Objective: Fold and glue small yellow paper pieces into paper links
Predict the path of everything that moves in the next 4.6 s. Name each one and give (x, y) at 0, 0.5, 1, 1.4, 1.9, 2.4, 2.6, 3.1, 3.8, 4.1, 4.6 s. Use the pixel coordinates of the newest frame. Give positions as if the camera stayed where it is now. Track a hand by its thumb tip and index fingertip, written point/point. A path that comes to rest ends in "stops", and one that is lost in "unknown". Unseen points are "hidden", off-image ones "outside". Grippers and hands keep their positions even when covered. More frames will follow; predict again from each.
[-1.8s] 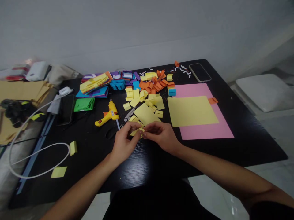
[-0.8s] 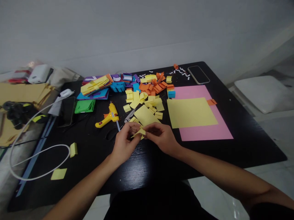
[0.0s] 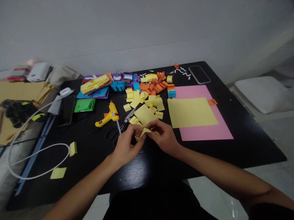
small folded yellow paper piece: (145, 131) (145, 133) (143, 131) (142, 131) (142, 130) (142, 130) (142, 130) (142, 130) (139, 129) (141, 130) (143, 131)
left hand: (144, 136)/(143, 132) (145, 134)/(143, 130) (143, 132)/(142, 131) (143, 131)/(141, 130) (143, 131)/(143, 130) (144, 131)/(141, 130) (143, 131)/(141, 129) (143, 131)/(142, 130) (144, 129)/(140, 129) (144, 129)/(140, 131) (140, 129)/(140, 131)
right hand: (145, 131)/(146, 129) (148, 130)/(145, 130) (145, 131)/(145, 129) (146, 131)/(145, 129) (144, 130)/(145, 129) (145, 129)/(145, 129) (147, 128)/(145, 127) (144, 130)/(144, 132) (140, 137)/(142, 131) (143, 132)/(143, 131) (146, 129)/(143, 128)

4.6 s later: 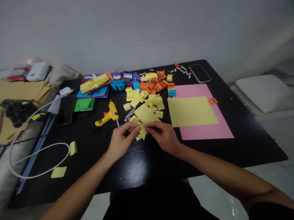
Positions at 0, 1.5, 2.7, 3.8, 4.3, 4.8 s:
left hand: (140, 128)/(140, 130) (138, 127)/(138, 130) (139, 127)/(139, 130) (138, 135)/(143, 135) (138, 129)/(142, 129) (139, 132)/(137, 131)

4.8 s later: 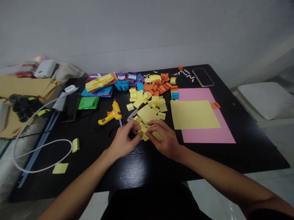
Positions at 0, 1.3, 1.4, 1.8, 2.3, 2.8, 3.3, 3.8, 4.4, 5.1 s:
small folded yellow paper piece: (144, 131) (146, 134) (146, 135) (147, 136) (147, 139) (145, 137) (146, 132) (144, 127) stops
left hand: (141, 132)/(140, 131) (142, 133)/(143, 133) (142, 133)/(144, 132) (143, 133)/(144, 132) (144, 136)/(146, 134) (144, 134)/(145, 135) (140, 133)/(142, 131) (143, 134)/(144, 131) (141, 130)/(145, 126) (144, 131)/(144, 132)
right hand: (148, 133)/(147, 133) (148, 132)/(145, 128) (147, 133)/(144, 129) (148, 130)/(145, 130) (148, 132)/(147, 132) (147, 134)/(145, 131) (150, 128)/(149, 127) (148, 126)/(151, 126) (147, 129)/(150, 127) (145, 131)/(149, 128)

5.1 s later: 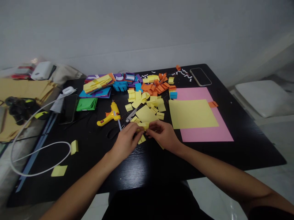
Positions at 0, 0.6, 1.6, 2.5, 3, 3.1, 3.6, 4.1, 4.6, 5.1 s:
right hand: (145, 131)/(148, 128) (144, 131)/(147, 126) (145, 132)/(146, 127) (143, 136)/(144, 125) (144, 134)/(144, 123) (144, 132)/(144, 123) (145, 132)/(144, 124) (145, 133)/(144, 125) (147, 129)/(145, 121) (147, 127)/(148, 124)

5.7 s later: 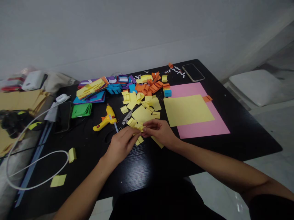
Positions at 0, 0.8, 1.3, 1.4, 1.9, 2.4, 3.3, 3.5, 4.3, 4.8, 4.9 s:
right hand: (142, 130)/(143, 126) (141, 131)/(142, 128) (141, 132)/(142, 128) (141, 132)/(142, 128) (140, 132)/(142, 129) (141, 132)/(143, 127) (142, 131)/(140, 124) (141, 131)/(143, 123) (142, 133)/(143, 131) (145, 133)/(143, 134) (145, 134)/(142, 135)

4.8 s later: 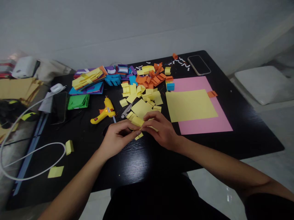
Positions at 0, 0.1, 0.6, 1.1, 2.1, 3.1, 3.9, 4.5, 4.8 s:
left hand: (141, 132)/(140, 131) (140, 132)/(140, 132) (135, 130)/(138, 130) (136, 131)/(140, 130) (139, 127)/(130, 116) (134, 127)/(135, 124) (135, 126)/(135, 124) (135, 130)/(137, 119) (137, 125)/(136, 125)
right hand: (145, 128)/(142, 129) (145, 128)/(142, 130) (144, 128)/(142, 127) (145, 128)/(141, 129) (141, 127)/(142, 121) (139, 128)/(139, 126) (139, 133)/(139, 125) stops

